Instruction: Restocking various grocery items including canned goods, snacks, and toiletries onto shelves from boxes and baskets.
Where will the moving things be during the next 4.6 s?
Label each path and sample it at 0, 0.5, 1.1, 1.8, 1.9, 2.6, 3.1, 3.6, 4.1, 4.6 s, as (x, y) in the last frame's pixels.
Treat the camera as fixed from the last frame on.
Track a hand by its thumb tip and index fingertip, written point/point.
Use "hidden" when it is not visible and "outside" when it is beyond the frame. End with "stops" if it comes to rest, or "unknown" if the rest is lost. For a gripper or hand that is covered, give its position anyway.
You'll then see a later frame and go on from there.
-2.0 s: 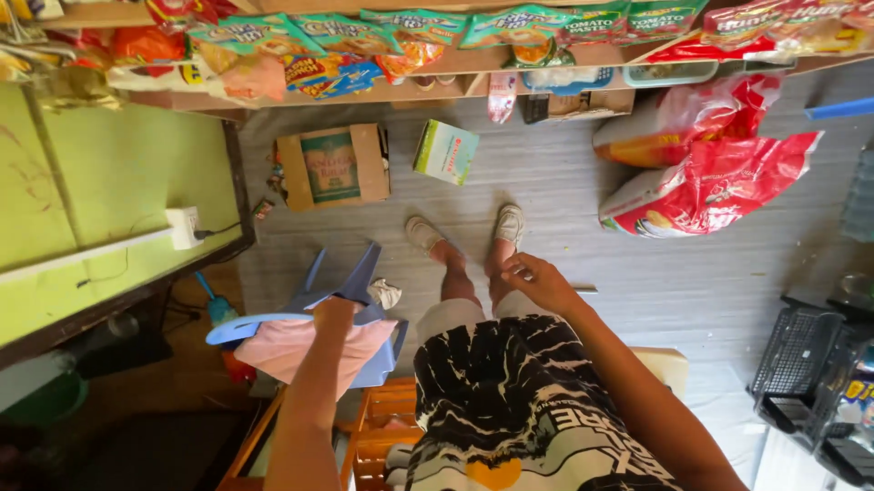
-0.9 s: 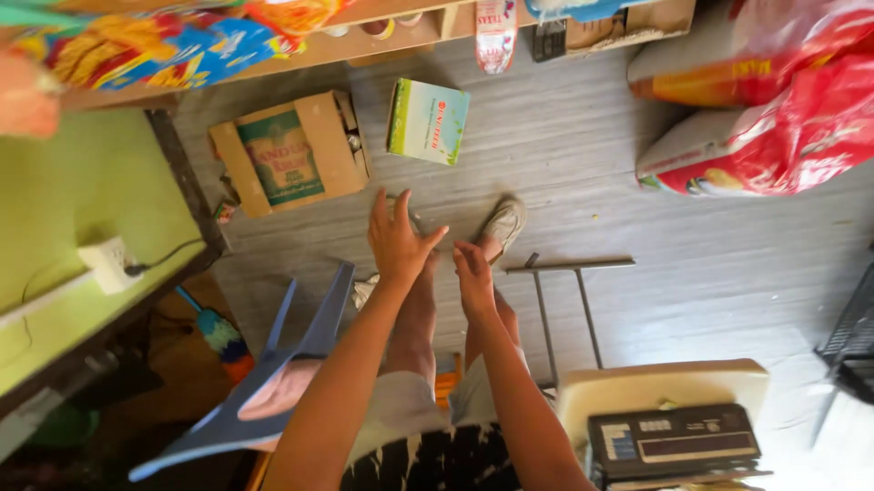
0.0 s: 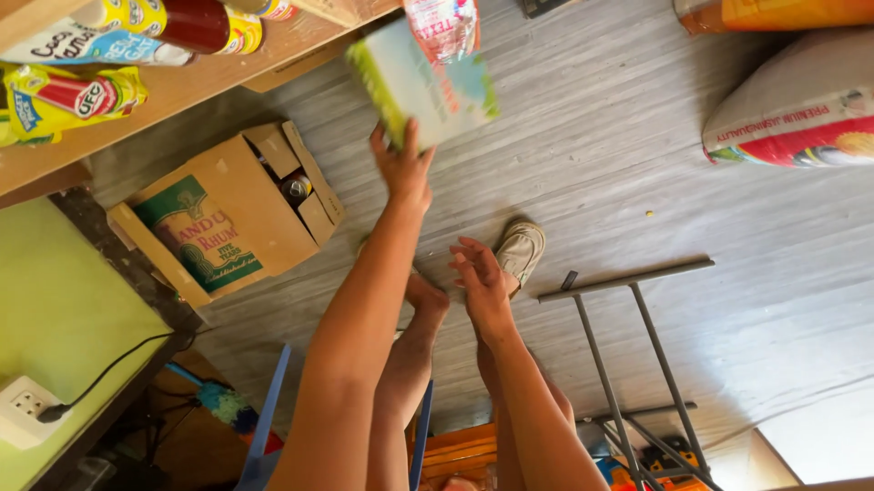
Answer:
small green and white carton: (423, 85) (441, 56) (441, 56) (441, 56) (441, 56) (441, 56) (441, 56) hidden hidden hidden
brown Tanduay cardboard box of cans: (229, 211) (229, 211) (194, 220) (209, 219) (213, 217) (265, 209) (418, 196) (468, 193) (442, 192) (442, 192)
green Fresca tuna can: hidden hidden (194, 247) (194, 247) (194, 247) (194, 247) (194, 247) (194, 247) (359, 248) (473, 249)
left hand: (413, 122)/(388, 118) (331, 188)/(251, 182) (136, 190)/(101, 161) (148, 232)/(120, 213) (153, 233)/(137, 212) (245, 202)/(240, 197) (454, 171)/(455, 162) (420, 89)/(466, 43) (471, 226)/(470, 209) (502, 256)/(490, 228)
right hand: (461, 256)/(460, 239) (444, 258)/(440, 247) (412, 277)/(410, 264) (310, 238)/(321, 222) (317, 238)/(321, 223) (381, 250)/(379, 234) (517, 240)/(514, 229) (510, 279)/(513, 266) (491, 279)/(490, 268) (487, 283)/(513, 249)

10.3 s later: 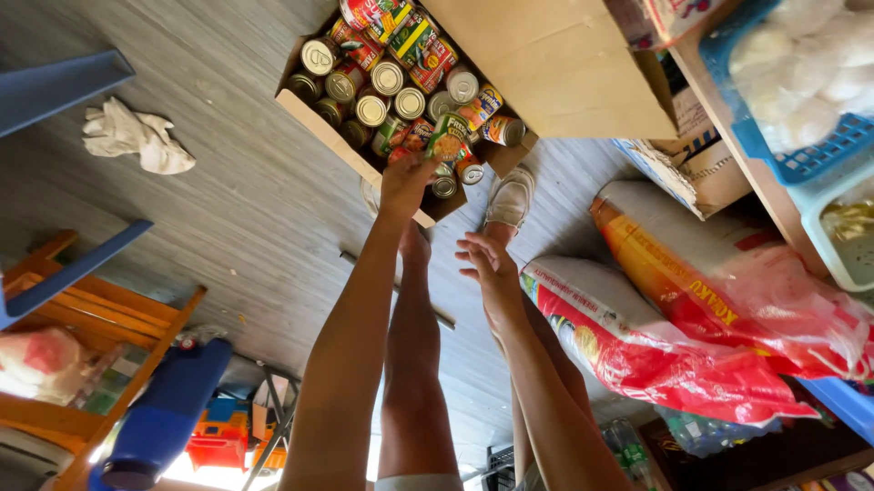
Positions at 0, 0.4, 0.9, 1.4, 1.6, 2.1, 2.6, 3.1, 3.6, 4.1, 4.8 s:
green Fresca tuna can: (447, 139) (513, 332) hidden hidden hidden hidden hidden hidden hidden hidden hidden
left hand: (435, 158)/(430, 162) (471, 362)/(486, 326) unknown
right hand: (472, 248)/(463, 237) (537, 332)/(538, 273) unknown

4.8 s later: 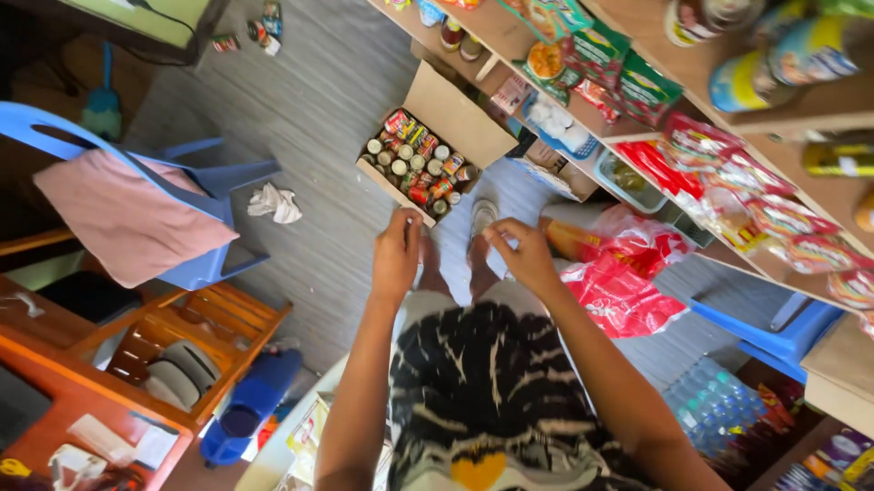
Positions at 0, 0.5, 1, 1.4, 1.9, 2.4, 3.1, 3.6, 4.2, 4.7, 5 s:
small red-orange can with green logo: (418, 196) (418, 196) (418, 196) (428, 202) (447, 206) (452, 205) (447, 205) (481, 239) (686, 328) outside outside
small red-orange can with green logo: (441, 188) (441, 188) (441, 188) (441, 188) (441, 188) (445, 185) (423, 207) (445, 239) (624, 311) (776, 341) (777, 335)
left hand: (421, 214)/(418, 217) (423, 216)/(418, 212) (423, 192)/(422, 190) (423, 195)/(424, 187) (444, 202)/(442, 195) (448, 193)/(440, 178) (423, 211)/(416, 192) (459, 238)/(448, 211) (652, 330)/(652, 310) (810, 361)/(813, 336) (814, 350)/(818, 323)
right hand: (488, 235)/(489, 233) (443, 226)/(446, 231) (439, 224)/(440, 223) (439, 215)/(438, 216) (438, 208)/(459, 190) (445, 202)/(459, 192) (438, 210)/(450, 190) (476, 255)/(501, 205) (666, 352)/(714, 304) outside outside

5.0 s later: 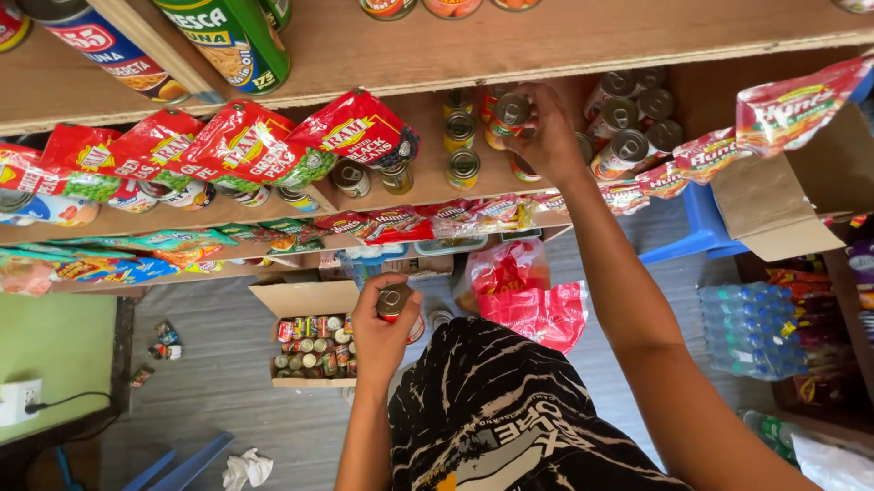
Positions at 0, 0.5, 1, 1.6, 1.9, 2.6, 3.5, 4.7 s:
small red-orange can with green logo: (395, 306) (397, 299) (402, 295) (455, 265) (496, 250) (503, 216) (501, 154) (501, 149)
left hand: (418, 296)/(404, 280) (421, 289)/(404, 275) (426, 287)/(409, 273) (451, 267)/(443, 234) (499, 257)/(486, 217) (504, 238)/(494, 214) (465, 227)/(455, 208) (495, 188)/(498, 150)
right hand: (503, 142)/(517, 92) (503, 150)/(501, 97) (506, 146)/(499, 101) (466, 310)/(458, 239) (504, 270)/(500, 233) (500, 245)/(506, 198) (500, 182)/(520, 130) (531, 177)/(526, 160)

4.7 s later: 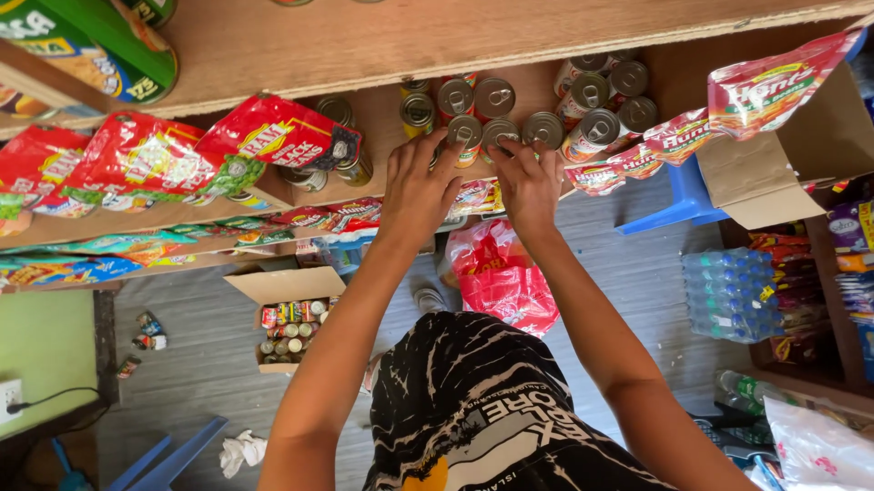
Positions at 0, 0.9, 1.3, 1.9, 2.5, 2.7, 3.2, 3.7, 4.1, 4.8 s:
small red-orange can with green logo: (463, 139) (445, 149) hidden hidden hidden hidden hidden hidden hidden hidden
red can with white label panel: hidden hidden (271, 328) (271, 328) (271, 328) (271, 328) (271, 328) (271, 328) (283, 331) (264, 346)
left hand: (459, 182)/(458, 142) (355, 366)/(353, 377) (324, 379)/(320, 379) (338, 355)/(332, 353) (347, 337)/(341, 331) (342, 349)/(330, 342) (349, 343)/(330, 341) (338, 344)/(334, 334) (309, 339)/(298, 324) (305, 354)/(293, 357)
right hand: (499, 166)/(492, 149) (364, 337)/(368, 335) (344, 352)/(350, 352) (349, 356)/(350, 356) (354, 348)/(357, 349) (354, 345)/(357, 345) (354, 342)/(356, 343) (339, 330)/(344, 325) (339, 327)/(345, 325) (334, 334)/(337, 328)

